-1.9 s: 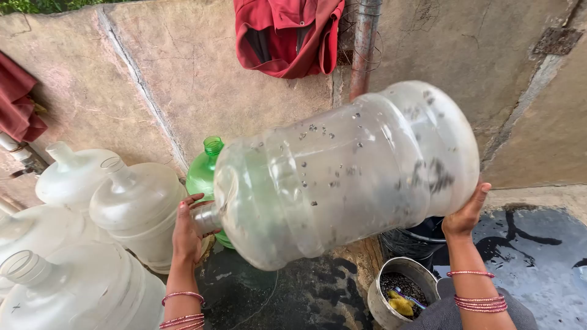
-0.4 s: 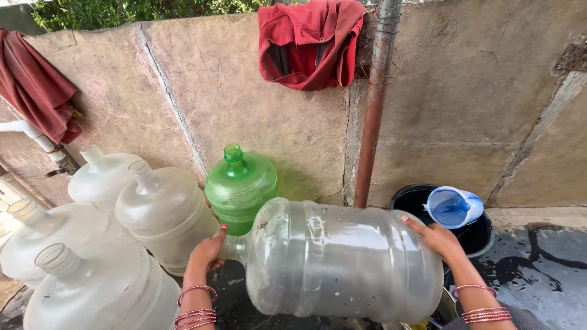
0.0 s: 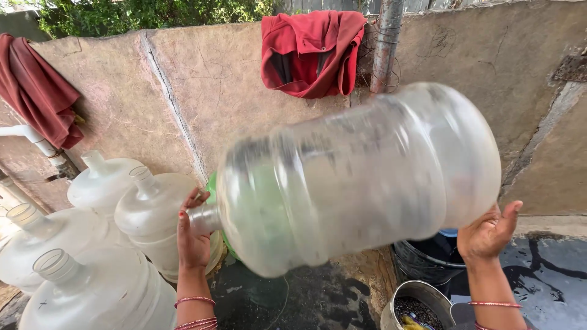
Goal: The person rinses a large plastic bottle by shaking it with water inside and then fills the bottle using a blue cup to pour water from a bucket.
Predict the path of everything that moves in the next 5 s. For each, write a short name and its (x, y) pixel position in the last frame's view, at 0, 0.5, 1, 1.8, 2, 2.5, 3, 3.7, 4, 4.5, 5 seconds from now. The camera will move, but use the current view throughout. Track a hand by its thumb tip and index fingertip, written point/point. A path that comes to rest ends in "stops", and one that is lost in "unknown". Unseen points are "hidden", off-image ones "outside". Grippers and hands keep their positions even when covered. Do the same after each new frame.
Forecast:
large clear plastic water bottle: (353, 181) (346, 260) (365, 168) (345, 268) (348, 205) (357, 192) (345, 249) (340, 219) (347, 249) (370, 188) (342, 268)
left hand: (183, 212)/(193, 191) (226, 228)/(231, 248) (203, 210)/(201, 193) (235, 238)/(228, 260) (216, 214)/(221, 211) (201, 211)/(210, 201) (229, 225)/(233, 240) (215, 214)/(224, 232) (235, 222)/(236, 247) (210, 208)/(220, 194) (230, 226)/(229, 246)
right hand: (518, 205)/(475, 177) (414, 218)/(433, 230) (524, 199)/(480, 176) (407, 228)/(431, 247) (449, 209)/(441, 196) (486, 201)/(455, 190) (415, 219)/(427, 229) (427, 197)/(427, 201) (417, 213)/(434, 226) (511, 211)/(489, 181) (410, 227)/(431, 244)

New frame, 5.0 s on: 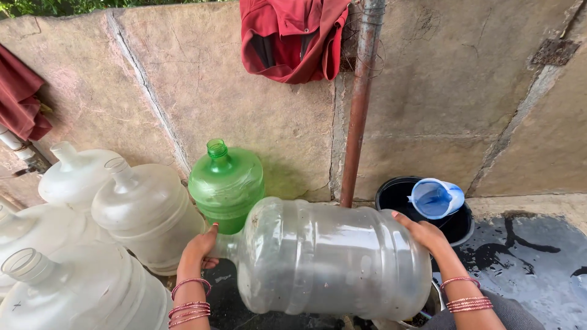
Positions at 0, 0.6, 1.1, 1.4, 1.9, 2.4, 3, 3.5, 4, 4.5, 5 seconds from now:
large clear plastic water bottle: (330, 258) (347, 178) (329, 257) (325, 172) (325, 203) (329, 189) (324, 200) (328, 183) (343, 186) (332, 244) (340, 180)
left hand: (215, 220)/(215, 241) (181, 205)/(189, 186) (213, 221)/(212, 245) (183, 209)/(173, 188) (196, 202)/(208, 212) (189, 202)/(190, 190) (201, 210)/(204, 216) (191, 208)/(191, 198) (177, 202)/(186, 197) (221, 225)/(217, 239) (197, 202)/(198, 190)
right hand: (397, 213)/(417, 229) (490, 190)/(452, 168) (397, 210)/(415, 230) (485, 180)/(435, 175) (430, 185)/(417, 182) (462, 179)/(435, 175) (437, 186)/(419, 184) (454, 191)/(431, 177) (483, 185)/(445, 173) (401, 205)/(418, 215) (487, 174)/(452, 160)

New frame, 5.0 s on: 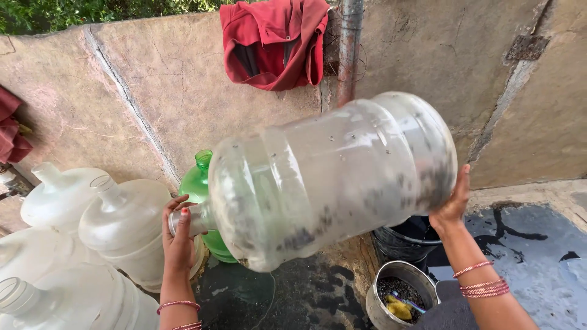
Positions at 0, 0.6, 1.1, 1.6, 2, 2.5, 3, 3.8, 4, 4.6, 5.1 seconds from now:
large clear plastic water bottle: (328, 180) (302, 244) (298, 198) (318, 241) (338, 170) (323, 239) (310, 160) (335, 258) (320, 190) (312, 205) (316, 217)
left hand: (185, 212)/(185, 199) (177, 212)/(180, 218) (149, 221)/(154, 205) (198, 219)/(198, 227) (167, 213)/(184, 203) (195, 225)/(211, 257) (180, 220)/(190, 211) (221, 242)/(217, 264) (188, 221)/(189, 210) (182, 227)/(197, 231) (197, 228)/(196, 229)
right hand: (471, 165)/(437, 153) (383, 213)/(382, 226) (417, 185)/(388, 181) (389, 196)/(397, 212) (477, 169)/(443, 150) (391, 197)/(403, 209) (466, 163)/(434, 146) (387, 207)/(411, 217) (429, 178)/(415, 175) (402, 185)/(399, 179) (404, 191)/(401, 189)

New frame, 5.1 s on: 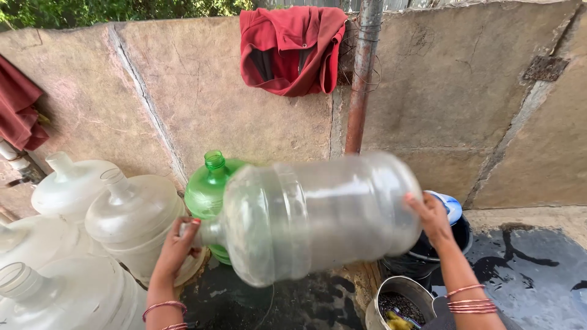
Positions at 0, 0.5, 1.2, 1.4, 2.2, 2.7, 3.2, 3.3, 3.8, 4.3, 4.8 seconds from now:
large clear plastic water bottle: (318, 217) (336, 189) (321, 195) (330, 164) (326, 216) (333, 191) (327, 258) (323, 239) (318, 191) (328, 256) (351, 187)
left hand: (197, 221)/(197, 222) (169, 215)/(173, 210) (185, 214)/(186, 203) (168, 210)/(171, 186) (196, 206)/(199, 210) (176, 207)/(191, 200) (214, 227)/(212, 246) (204, 215)/(196, 220) (144, 221)/(147, 205) (214, 230)/(212, 256) (193, 211)/(189, 188)
right hand: (410, 196)/(407, 194) (459, 181)/(428, 176) (433, 190)/(419, 180) (491, 185)/(455, 163) (415, 192)/(414, 195) (476, 187)/(438, 174) (390, 210)/(400, 226) (400, 201)/(406, 212) (467, 192)/(438, 172) (393, 214)/(413, 225) (494, 184)/(458, 168)

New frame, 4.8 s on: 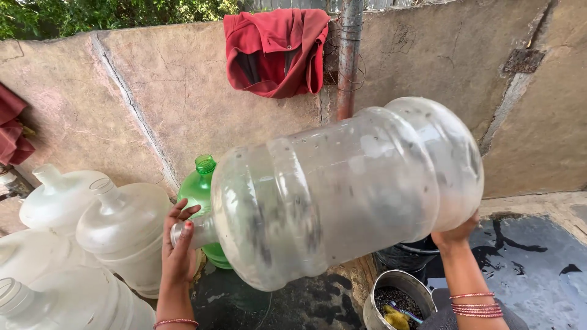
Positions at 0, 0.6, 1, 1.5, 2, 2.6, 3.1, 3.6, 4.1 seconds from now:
large clear plastic water bottle: (343, 192) (323, 249) (328, 182) (315, 247) (323, 162) (324, 237) (334, 164) (320, 203) (308, 192)
left hand: (189, 222)/(185, 200) (201, 226)/(209, 234) (158, 223)/(175, 202) (183, 227)/(205, 243) (143, 228)/(157, 204) (188, 225)/(213, 237) (147, 223)/(172, 199) (179, 215)/(202, 218) (172, 228)/(147, 199)
right hand: (479, 182)/(446, 169) (398, 205)/(404, 215) (476, 187)/(443, 166) (390, 202)/(404, 212) (500, 185)/(451, 165) (407, 192)/(405, 206) (484, 173)/(453, 168) (433, 187)/(418, 182) (438, 185)/(412, 176)

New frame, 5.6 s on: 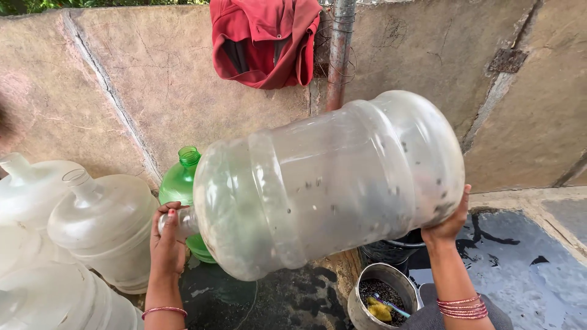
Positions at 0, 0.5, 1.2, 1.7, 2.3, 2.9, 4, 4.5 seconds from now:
large clear plastic water bottle: (326, 184) (319, 244) (316, 187) (310, 207) (315, 184) (307, 172) (320, 180) (316, 191)
left hand: (170, 214)/(175, 206) (199, 221)/(205, 242) (165, 210)/(177, 203) (178, 200)/(185, 199) (160, 205)/(173, 193) (166, 212)/(158, 193) (176, 212)/(172, 200) (158, 203)/(179, 202)
right hand: (471, 191)/(444, 171) (391, 202)/(406, 216) (450, 192)/(430, 177) (401, 187)/(399, 186) (437, 186)/(420, 174) (430, 184)/(408, 167) (432, 185)/(419, 171) (431, 181)/(413, 183)

